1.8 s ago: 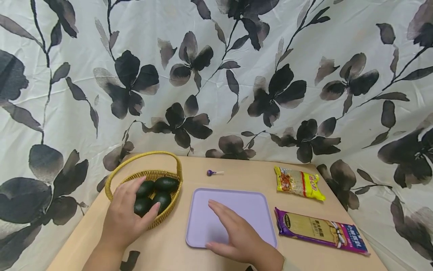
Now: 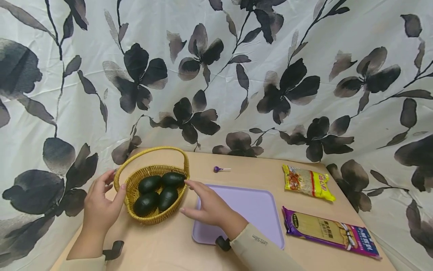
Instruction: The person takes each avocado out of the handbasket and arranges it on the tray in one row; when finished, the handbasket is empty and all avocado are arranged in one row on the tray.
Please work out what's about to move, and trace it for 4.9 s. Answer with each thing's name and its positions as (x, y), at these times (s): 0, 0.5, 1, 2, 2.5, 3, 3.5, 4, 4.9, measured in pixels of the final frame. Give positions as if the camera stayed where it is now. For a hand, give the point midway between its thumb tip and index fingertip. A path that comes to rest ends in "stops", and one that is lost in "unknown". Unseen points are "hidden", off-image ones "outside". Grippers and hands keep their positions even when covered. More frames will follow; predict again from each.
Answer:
dark green avocado: (168, 199) (168, 199) (168, 199) (162, 198) (163, 197) (164, 196) (167, 193) (174, 189) (197, 195)
left hand: (116, 178) (116, 184) (117, 187) (116, 190) (117, 190) (117, 190) stops
right hand: (180, 195) (169, 193) (160, 193) (160, 205) (159, 205) (157, 197) (160, 193) (168, 190) (191, 196)

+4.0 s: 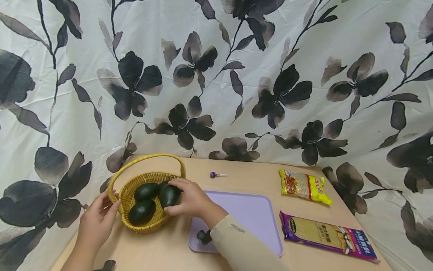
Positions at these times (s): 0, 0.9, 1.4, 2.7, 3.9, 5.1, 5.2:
dark green avocado: (170, 196) (193, 202) (199, 209) (200, 214) stops
right hand: (164, 197) (187, 203) (193, 210) (195, 212) (178, 191) (164, 183) (163, 183)

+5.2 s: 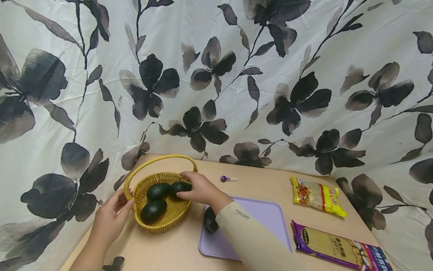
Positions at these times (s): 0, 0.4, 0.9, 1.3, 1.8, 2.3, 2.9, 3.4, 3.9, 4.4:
dark green avocado: (181, 189) (178, 189) (175, 190) (171, 191) (172, 191) (174, 188) (180, 189) (191, 193) (204, 197) (220, 201)
right hand: (176, 184) (171, 187) (170, 189) (169, 193) (170, 193) (169, 190) (174, 189) (185, 194) (199, 198) (217, 201)

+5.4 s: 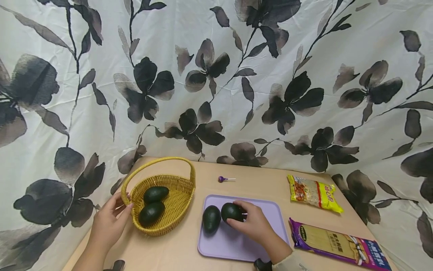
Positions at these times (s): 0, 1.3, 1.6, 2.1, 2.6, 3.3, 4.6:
right hand: (228, 214) (231, 215) (231, 214) (224, 210) (208, 202) (183, 197) (148, 202)

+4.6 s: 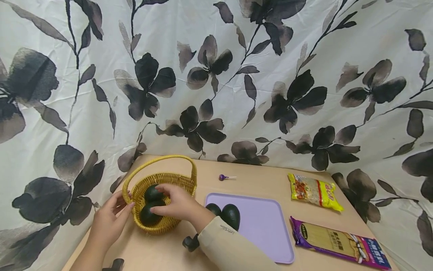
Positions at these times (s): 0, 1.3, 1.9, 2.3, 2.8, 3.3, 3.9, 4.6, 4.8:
dark green avocado: (152, 213) (148, 212) (148, 212) (153, 207) (158, 200) (172, 197) (185, 199) (200, 201) (206, 201)
right hand: (150, 201) (144, 214) (143, 215) (146, 208) (151, 203) (164, 199) (178, 201) (194, 203) (201, 203)

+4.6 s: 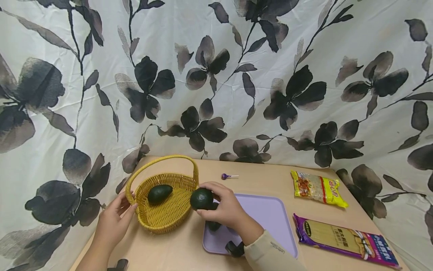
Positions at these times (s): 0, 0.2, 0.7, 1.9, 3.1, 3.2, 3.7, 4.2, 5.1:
dark green avocado: (202, 199) (208, 200) (219, 203) (246, 205) (251, 214) (251, 215) (250, 219) (250, 221) (248, 222)
right hand: (195, 202) (202, 202) (215, 204) (241, 205) (247, 215) (247, 216) (246, 220) (245, 222) (237, 204)

